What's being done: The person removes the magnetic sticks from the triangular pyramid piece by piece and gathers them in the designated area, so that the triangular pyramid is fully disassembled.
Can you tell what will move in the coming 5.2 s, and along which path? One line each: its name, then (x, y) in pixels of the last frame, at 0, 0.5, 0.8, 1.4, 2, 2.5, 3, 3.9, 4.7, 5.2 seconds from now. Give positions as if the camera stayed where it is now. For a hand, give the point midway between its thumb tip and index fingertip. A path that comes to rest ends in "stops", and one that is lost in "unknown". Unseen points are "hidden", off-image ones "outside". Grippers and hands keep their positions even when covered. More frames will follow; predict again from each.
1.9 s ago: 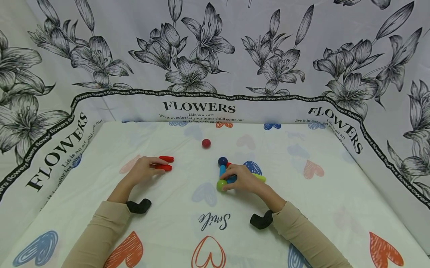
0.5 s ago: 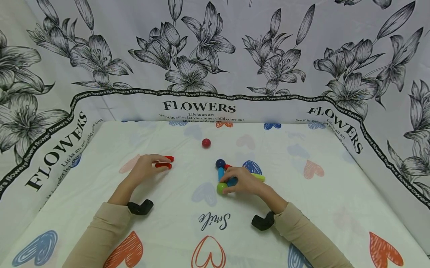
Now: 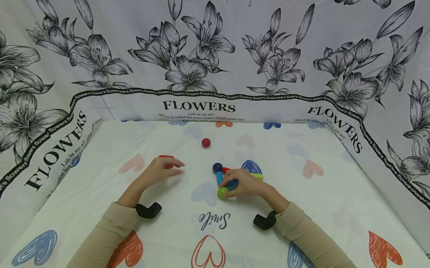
red ball joined with red, blue and lime magnetic sticks: (240, 175) (240, 174) (239, 175) (238, 176) (237, 176) (238, 177) (239, 176) (249, 175) stops
left hand: (177, 170) (195, 172) (203, 170) (212, 167) (213, 167) (213, 168) (211, 170) stops
right hand: (216, 195) (217, 193) (219, 186) (221, 170) (219, 171) (219, 171) (221, 169) (219, 169) (213, 177) (213, 178)

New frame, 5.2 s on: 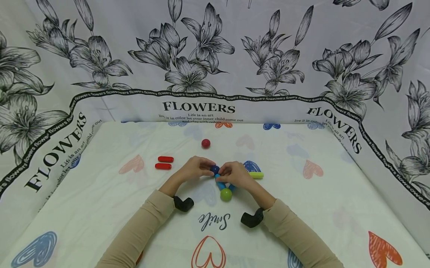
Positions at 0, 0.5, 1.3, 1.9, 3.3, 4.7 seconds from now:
dark blue magnetic ball: (215, 170) (215, 169) (203, 158) (197, 148) (195, 142) (195, 143)
left hand: (210, 170) (209, 169) (197, 157) (190, 148) (189, 140) (194, 151)

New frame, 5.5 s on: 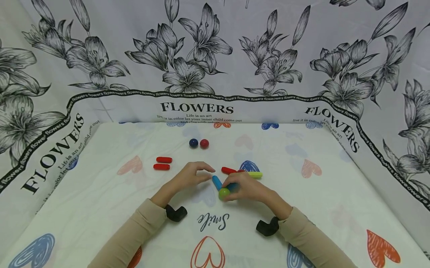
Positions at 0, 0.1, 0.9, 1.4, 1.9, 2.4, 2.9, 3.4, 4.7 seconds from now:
green magnetic ball: (224, 194) (224, 194) (224, 194) (224, 194) (224, 194) (224, 194) (220, 191) stops
blue magnetic stick: (217, 182) (217, 182) (217, 184) (216, 183) (215, 183) (208, 177) (202, 177) (193, 178) (173, 179)
left hand: (208, 175) (210, 177) (216, 188) (216, 190) (215, 189) (209, 182) (203, 181) (195, 183) (174, 183)
right hand: (217, 197) (218, 197) (219, 195) (219, 196) (219, 196) (218, 195) (215, 192) (213, 190) (220, 187)

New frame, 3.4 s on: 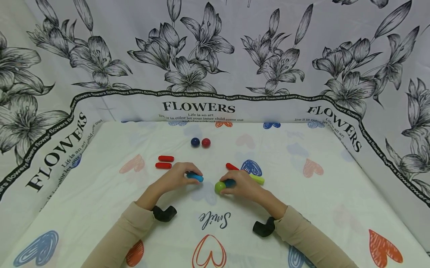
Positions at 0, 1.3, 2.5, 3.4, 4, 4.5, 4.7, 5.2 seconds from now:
blue magnetic stick: (195, 176) (175, 178) (159, 172) (161, 174) stops
left hand: (196, 181) (176, 182) (157, 174) (160, 174) (174, 176) (190, 181) (196, 183) (209, 187)

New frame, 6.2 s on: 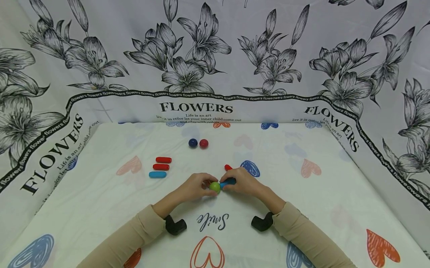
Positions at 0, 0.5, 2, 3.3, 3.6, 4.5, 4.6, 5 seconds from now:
green magnetic ball: (215, 187) (215, 187) (204, 187) (193, 166) (189, 161) (182, 145) stops
left hand: (213, 189) (212, 190) (202, 189) (189, 167) (186, 161) (178, 144) stops
right hand: (216, 187) (216, 188) (222, 184) (227, 183) stops

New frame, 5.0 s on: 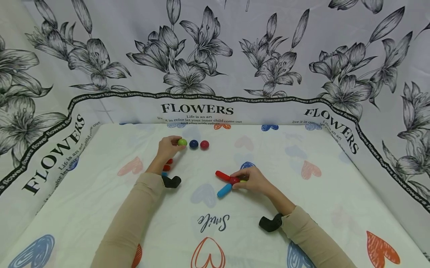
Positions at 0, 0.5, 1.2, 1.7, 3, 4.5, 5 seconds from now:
red ball joined with red, blue and lime magnetic sticks: (233, 181) (233, 181) (234, 181) (232, 182) (226, 188) stops
left hand: (178, 142) (178, 143) (175, 143) (173, 143) (193, 165) (212, 187) (212, 187)
right hand: (227, 184) (228, 184) (227, 184) (227, 184) (219, 190) stops

